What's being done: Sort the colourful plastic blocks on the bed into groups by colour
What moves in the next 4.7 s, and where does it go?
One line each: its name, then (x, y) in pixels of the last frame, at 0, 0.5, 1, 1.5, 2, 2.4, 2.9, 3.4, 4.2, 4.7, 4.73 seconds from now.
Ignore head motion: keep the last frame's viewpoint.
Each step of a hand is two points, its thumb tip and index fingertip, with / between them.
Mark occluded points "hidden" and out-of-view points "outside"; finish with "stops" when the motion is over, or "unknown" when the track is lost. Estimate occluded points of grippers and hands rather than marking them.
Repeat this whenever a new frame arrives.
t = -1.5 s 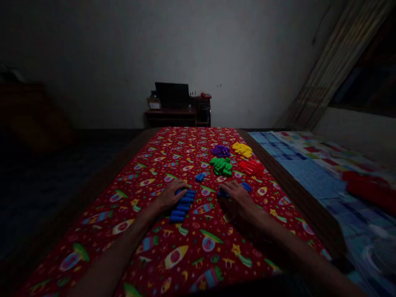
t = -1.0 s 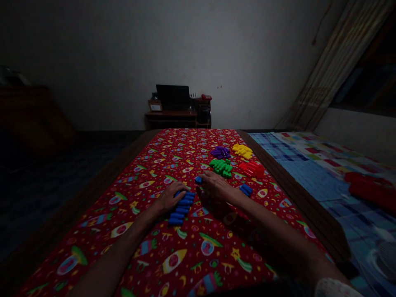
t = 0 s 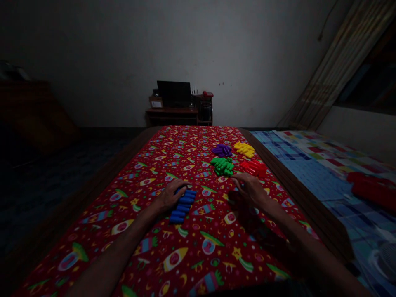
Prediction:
blue plastic block: (189, 196) (190, 194) (241, 183) hidden hidden hidden hidden hidden hidden hidden hidden
blue plastic block: (178, 217) (178, 217) (178, 217) (174, 219) (224, 187) (250, 193) hidden hidden hidden hidden hidden
blue plastic block: (183, 207) (183, 207) (183, 207) (180, 205) (211, 190) (207, 194) (205, 194) (253, 172) (254, 185) hidden hidden
blue plastic block: hidden hidden hidden hidden hidden hidden (187, 191) (192, 192) (199, 194) (248, 189) (248, 191)
blue plastic block: hidden hidden hidden hidden hidden hidden (181, 200) (185, 199) (190, 197) stops
left hand: (186, 188)/(190, 187) (182, 186)/(189, 185) (184, 186)/(190, 188) (183, 184)/(188, 182) (184, 185)/(189, 186) (183, 183)/(188, 182) (186, 183)/(190, 176) (189, 197)/(191, 190) (199, 198)/(197, 193) (190, 203)/(190, 195) (190, 203)/(190, 195)
right hand: (234, 181)/(231, 184) (195, 197)/(187, 192) (242, 180)/(242, 182) (186, 226)/(179, 211) (230, 194)/(225, 186) (260, 198)/(256, 193) (219, 204)/(208, 190) (255, 176)/(249, 171) (212, 203)/(202, 188) (250, 183)/(246, 178) (251, 184)/(247, 181)

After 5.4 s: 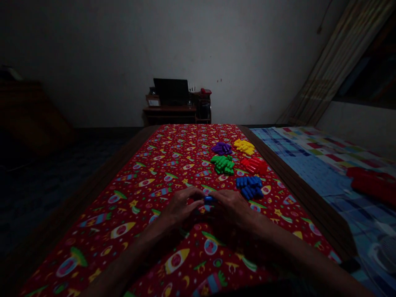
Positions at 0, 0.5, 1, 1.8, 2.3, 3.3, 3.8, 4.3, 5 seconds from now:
blue plastic block: (209, 199) (239, 183) (243, 181) hidden hidden hidden hidden hidden hidden
blue plastic block: hidden (184, 202) (212, 205) (249, 185) hidden hidden hidden hidden hidden
pile of colourful plastic blocks: (238, 166) (238, 166) (238, 166) (238, 166) (238, 166) (238, 166) (238, 166) (231, 161) (221, 169)
left hand: (202, 201)/(203, 198) (187, 207)/(189, 199) (211, 214)/(213, 195) (185, 183)/(186, 179) (143, 179)/(146, 175) (144, 178)/(146, 177) unknown
right hand: (214, 205)/(207, 198) (239, 185)/(234, 180) (215, 211)/(208, 202) (274, 162)/(270, 167) (274, 160)/(270, 168) (273, 159)/(269, 165) (249, 136)/(245, 141) (217, 135)/(212, 141) (215, 137)/(217, 144)

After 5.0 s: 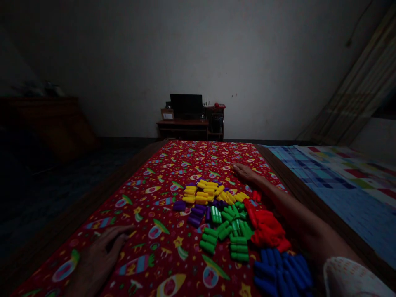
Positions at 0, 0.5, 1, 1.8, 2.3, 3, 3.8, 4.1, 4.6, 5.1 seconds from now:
pile of colourful plastic blocks: (238, 223) (242, 226) (225, 230) (214, 215) (195, 223) (183, 232) (170, 258) (183, 256) (168, 296) (185, 274)
left hand: (127, 232)/(134, 231) (129, 233)/(136, 228) outside (213, 225)/(216, 213) (157, 212)/(163, 199) (162, 220)/(162, 200) (158, 218)/(159, 198) (174, 205)/(172, 193) (174, 213)/(182, 198) outside
right hand: (231, 165)/(233, 173) (284, 201)/(269, 195) (241, 188)/(230, 186) (253, 275)/(243, 246) (242, 193)/(238, 185) (203, 168)/(203, 166) (194, 197)/(189, 194) (203, 189)/(203, 191) (182, 233)/(173, 220) outside/(217, 271)

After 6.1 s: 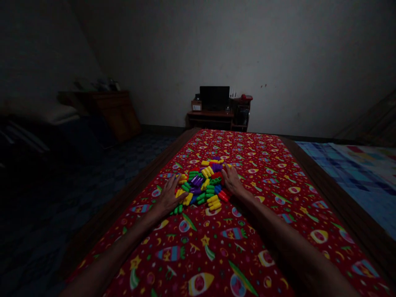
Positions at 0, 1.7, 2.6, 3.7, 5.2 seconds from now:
pile of colourful plastic blocks: (200, 186) (192, 181) (191, 177) (190, 178) (209, 180)
left hand: (187, 191)/(180, 175) (184, 181)/(179, 166) (172, 173)/(173, 166) (169, 174)/(170, 167) (202, 162)/(206, 160)
right hand: (222, 172)/(222, 164) (200, 148)/(194, 154) (232, 177)/(234, 169) unknown

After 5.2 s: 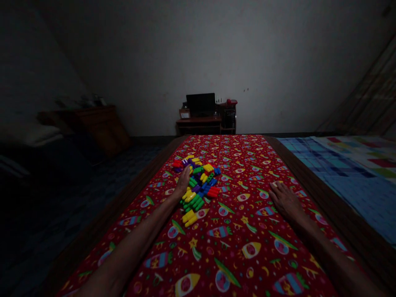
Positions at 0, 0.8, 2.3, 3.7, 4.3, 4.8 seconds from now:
pile of colourful plastic blocks: (197, 185) (218, 186) (223, 187) (229, 187) (228, 177) (225, 180)
left hand: (188, 168)/(193, 165) (189, 154)/(189, 152) (187, 198)/(188, 184) (244, 155)/(245, 158) (244, 209)/(254, 202) (228, 200)/(230, 189)
right hand: (272, 195)/(269, 186) (273, 196)/(267, 188) (272, 193)/(270, 185) (271, 194)/(269, 186) (252, 175)/(248, 170) (243, 163)/(238, 163)

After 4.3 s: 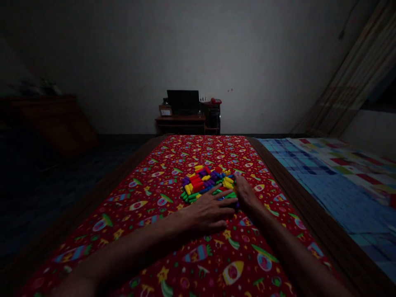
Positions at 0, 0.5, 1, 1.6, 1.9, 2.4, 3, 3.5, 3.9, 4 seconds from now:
pile of colourful plastic blocks: (209, 185) (206, 189) (205, 191) (198, 191) stops
yellow plastic block: hidden hidden (223, 171) (234, 163) (253, 162) stops
yellow plastic block: hidden hidden (226, 191) (226, 191) (226, 191) (226, 191) (236, 176) (256, 166) stops
left hand: (226, 223)/(236, 214) (208, 213)/(212, 199) (191, 193)/(197, 185) (175, 180)/(177, 178) stops
right hand: (235, 182)/(231, 175) (225, 169)/(221, 168) unknown

